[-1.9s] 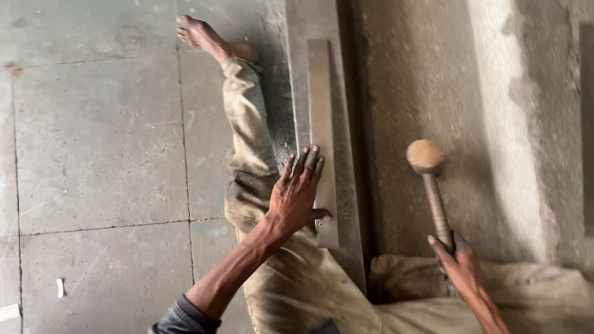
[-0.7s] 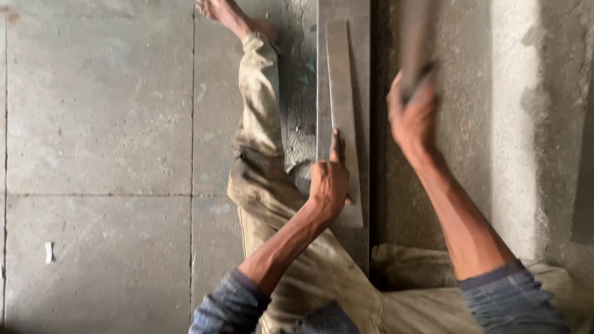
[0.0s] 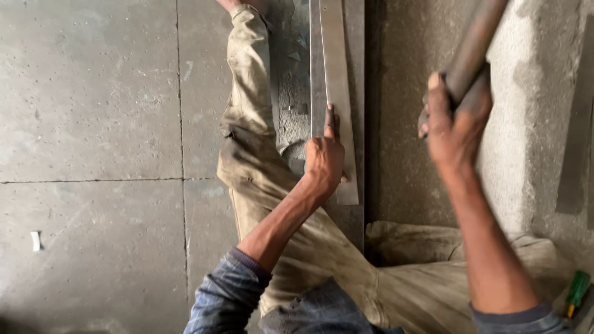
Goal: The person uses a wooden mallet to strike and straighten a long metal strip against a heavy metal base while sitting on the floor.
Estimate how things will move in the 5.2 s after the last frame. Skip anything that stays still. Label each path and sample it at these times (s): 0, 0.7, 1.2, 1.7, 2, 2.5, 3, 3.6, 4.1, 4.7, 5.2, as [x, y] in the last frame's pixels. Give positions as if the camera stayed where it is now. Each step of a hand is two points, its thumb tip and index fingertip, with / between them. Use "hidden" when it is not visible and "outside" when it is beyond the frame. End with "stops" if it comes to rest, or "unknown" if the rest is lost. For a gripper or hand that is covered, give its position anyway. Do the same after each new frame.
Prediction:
wooden mallet: [483, 23] [442, 42] [476, 43] [532, 65] [425, 63] [532, 132] [431, 136] [442, 131] [460, 159] [472, 159] [534, 161]
long flat metal strip: [339, 97] [348, 85] [333, 74] [335, 63] [334, 59] [339, 76] [340, 66] [352, 62] [327, 57] [305, 84] [341, 97]
left hand: [339, 181]/[327, 143] [340, 154]/[329, 118] [336, 155]/[325, 86] [341, 150]/[324, 80] [327, 129]/[319, 66] [342, 161]/[319, 89] [341, 147]/[320, 71] [325, 103]/[336, 62] [338, 95]/[323, 76] [284, 56]/[287, 58] [357, 121]/[322, 71]
right hand: [428, 93]/[435, 91] [428, 125]/[420, 134] [424, 125]/[429, 127] [431, 147]/[435, 157] [416, 167]/[428, 164] [435, 174]/[431, 190] [386, 193]/[390, 195] [420, 220]/[421, 226] [422, 223]/[425, 222] [428, 213]/[427, 210] [483, 175]/[483, 178]

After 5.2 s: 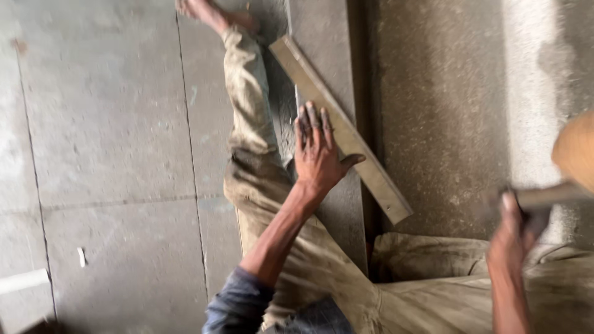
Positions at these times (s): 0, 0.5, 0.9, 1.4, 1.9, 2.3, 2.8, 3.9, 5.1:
wooden mallet: [566, 190] [393, 174] [379, 209] [342, 23] [351, 42] [379, 65] [365, 48] [376, 129] [398, 214]
long flat metal strip: [340, 130] [317, 90] [317, 104] [342, 126] [338, 127] [340, 115] [334, 113] [342, 110] [342, 115]
left hand: [359, 153]/[318, 106] [322, 128]/[305, 61] [329, 154]/[313, 83] [338, 152]/[300, 140] [334, 150]/[296, 139] [334, 126]/[316, 124] [337, 119]/[298, 113] [344, 149]/[331, 149] [342, 110]/[311, 100]
right hand: [506, 206]/[507, 207] [407, 241]/[410, 242] [405, 272]/[405, 275] [365, 83]/[391, 60] [387, 112]/[396, 117] [390, 111]/[405, 105] [403, 125]/[410, 123] [419, 209]/[421, 203] [419, 264]/[416, 258]

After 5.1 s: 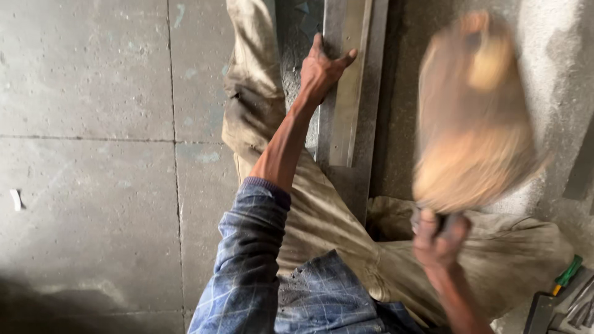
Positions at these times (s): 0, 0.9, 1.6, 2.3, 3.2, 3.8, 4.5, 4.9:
wooden mallet: [464, 158] [418, 142] [535, 78] stops
long flat metal strip: [351, 60] [330, 39] hidden hidden [453, 110] [353, 110] [325, 69] [279, 32]
long flat metal strip: [584, 158] [584, 158] outside outside [463, 126] [426, 124] [434, 76] [316, 37]
left hand: [353, 54]/[317, 38] [331, 49]/[292, 13] [286, 44]/[251, 36] [316, 44]/[297, 55] [401, 98]/[392, 83] [357, 77]/[364, 72] [339, 115]/[340, 96] [281, 50]/[271, 48]
right hand: [430, 212]/[421, 207] [419, 197]/[425, 193] [546, 124]/[554, 130] [545, 129]/[551, 129] [394, 164]/[391, 154] [373, 172]/[377, 151] [388, 153]/[399, 141] [592, 112]/outside

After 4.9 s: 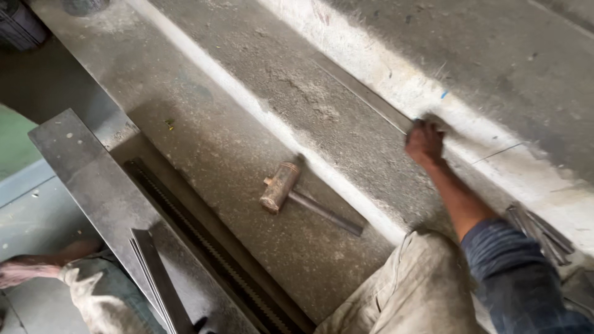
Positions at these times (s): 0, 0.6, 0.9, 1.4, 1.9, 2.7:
long flat metal strip: [162, 283] [218, 296] [228, 314] [194, 285] [196, 273] [179, 271]
long flat metal strip: [167, 283] [223, 294] [235, 310] [201, 277] [206, 267] [180, 270]
long flat metal strip: [376, 100] [351, 172] [231, 283] [190, 295] [210, 273] [183, 265]
left hand: [168, 297]/[168, 295] [206, 311]/[222, 295] [217, 309]/[248, 288] [253, 327]/[243, 297] [233, 314]/[173, 264] [144, 277]/[122, 247]
right hand: [404, 135]/[415, 124] [364, 223]/[360, 211] outside outside/[267, 325] [245, 333]/[242, 288] outside

